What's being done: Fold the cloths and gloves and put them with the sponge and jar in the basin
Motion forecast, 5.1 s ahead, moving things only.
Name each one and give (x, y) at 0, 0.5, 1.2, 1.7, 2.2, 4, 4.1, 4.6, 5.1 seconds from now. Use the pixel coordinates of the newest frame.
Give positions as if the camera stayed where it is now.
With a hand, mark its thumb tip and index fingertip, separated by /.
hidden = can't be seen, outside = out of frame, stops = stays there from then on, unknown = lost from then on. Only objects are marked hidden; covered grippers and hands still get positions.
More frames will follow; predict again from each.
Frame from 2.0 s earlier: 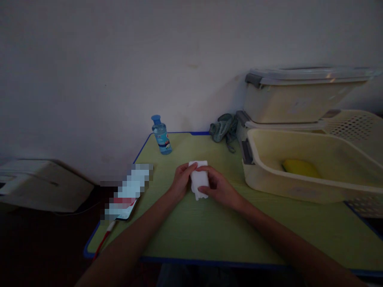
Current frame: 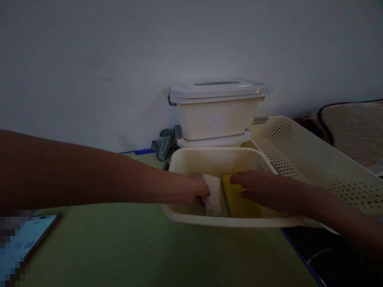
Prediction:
folded white cloth: (212, 194) (214, 193) (217, 192) (217, 192) (217, 193) (209, 183) stops
green mesh cloth with hanging loop: (166, 144) (166, 144) (166, 144) (166, 144) (166, 144) (110, 139) (98, 155) (117, 208) (115, 214)
right hand: (244, 187)/(232, 187) (247, 192)/(240, 203) (247, 192)/(241, 202) (248, 195)/(243, 204) (243, 191)/(242, 201) unknown

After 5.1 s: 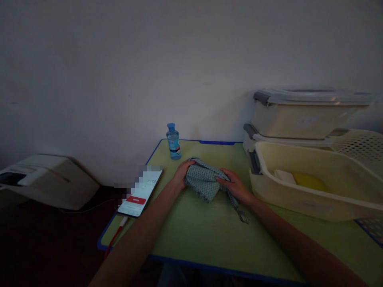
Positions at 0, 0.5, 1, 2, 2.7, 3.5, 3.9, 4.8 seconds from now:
green mesh cloth with hanging loop: (204, 179) (216, 181) (221, 184) (218, 177) (214, 174) (204, 185) (209, 158) (212, 172)
left hand: (197, 161)/(195, 160) (213, 173)/(211, 171) (214, 180)/(216, 182) (200, 175)/(204, 161) (196, 162)/(194, 155) (190, 163)/(193, 162) (189, 162)/(194, 159) (188, 174)/(188, 157)
right hand: (215, 177)/(212, 175) (217, 172)/(221, 183) (215, 176)/(222, 186) (229, 179)/(228, 174) (232, 173)/(236, 172) (221, 179)/(224, 176) (232, 178)/(225, 172) (217, 191)/(230, 195)

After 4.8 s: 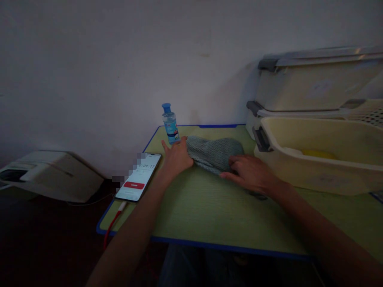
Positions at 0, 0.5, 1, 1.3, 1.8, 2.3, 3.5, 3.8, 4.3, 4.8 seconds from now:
green mesh cloth with hanging loop: (214, 154) (213, 169) (214, 170) (213, 170) (214, 174) (214, 174) (211, 212) (211, 211) (212, 202) (206, 168)
left hand: (188, 157)/(187, 139) (204, 154)/(204, 149) (209, 159)/(203, 148) (204, 160)/(197, 148) (201, 158)/(196, 152) (208, 152)/(204, 143) (196, 180)/(184, 174) (226, 170)/(224, 157) (207, 155)/(214, 149) (157, 98)/(151, 102)
right hand: (220, 171)/(234, 176) (217, 164)/(215, 154) (215, 164)/(220, 151) (220, 163)/(225, 150) (224, 167)/(225, 156) (213, 157)/(216, 146) (229, 188)/(227, 176) (255, 221)/(257, 194) (272, 206)/(255, 177) (272, 150)/(276, 148)

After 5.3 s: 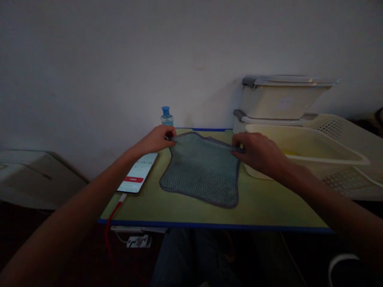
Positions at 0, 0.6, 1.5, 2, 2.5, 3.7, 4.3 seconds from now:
green mesh cloth with hanging loop: (202, 167) (205, 141) (207, 178) (210, 191) (208, 198) (206, 191) (204, 191)
left hand: (174, 143)/(174, 140) (176, 112)/(172, 110) (167, 201)/(178, 199) (157, 223)/(175, 217) (158, 196)/(162, 200) (174, 169)/(173, 171) (171, 169)/(170, 169)
right hand: (236, 151)/(236, 151) (244, 113)/(241, 111) (254, 210)/(236, 204) (270, 234)/(249, 218) unknown

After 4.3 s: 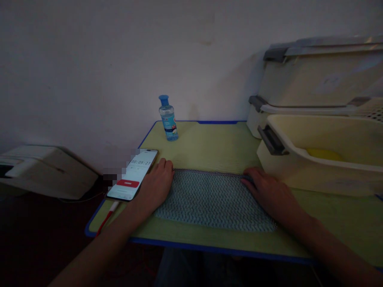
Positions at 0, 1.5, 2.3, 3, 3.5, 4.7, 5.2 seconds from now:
left hand: (171, 171)/(171, 170) (170, 169)/(174, 161) (207, 197)/(204, 177) (196, 203)/(188, 176) (193, 202)/(186, 179) (195, 204)/(191, 180) (195, 205)/(191, 180)
right hand: (243, 178)/(246, 179) (248, 180)/(251, 181) (216, 202)/(210, 183) (225, 209)/(228, 183) (235, 208)/(233, 183) (216, 213)/(220, 185) (223, 218)/(224, 186)

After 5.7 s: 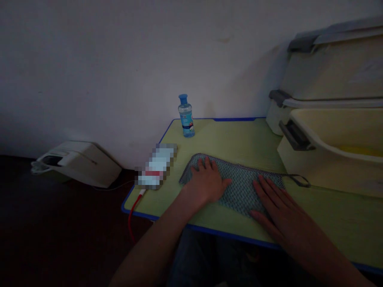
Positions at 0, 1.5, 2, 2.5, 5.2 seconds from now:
green mesh cloth with hanging loop: (235, 186) (241, 171) (240, 171) (239, 171) (236, 228)
left hand: (230, 179)/(213, 161) (253, 211)/(253, 190) (259, 220)/(253, 190) (246, 208)/(252, 190) (234, 282)/(252, 248)
right hand: (251, 215)/(251, 183) (247, 214)/(248, 200) (267, 209)/(250, 197) (266, 202)/(251, 194) unknown

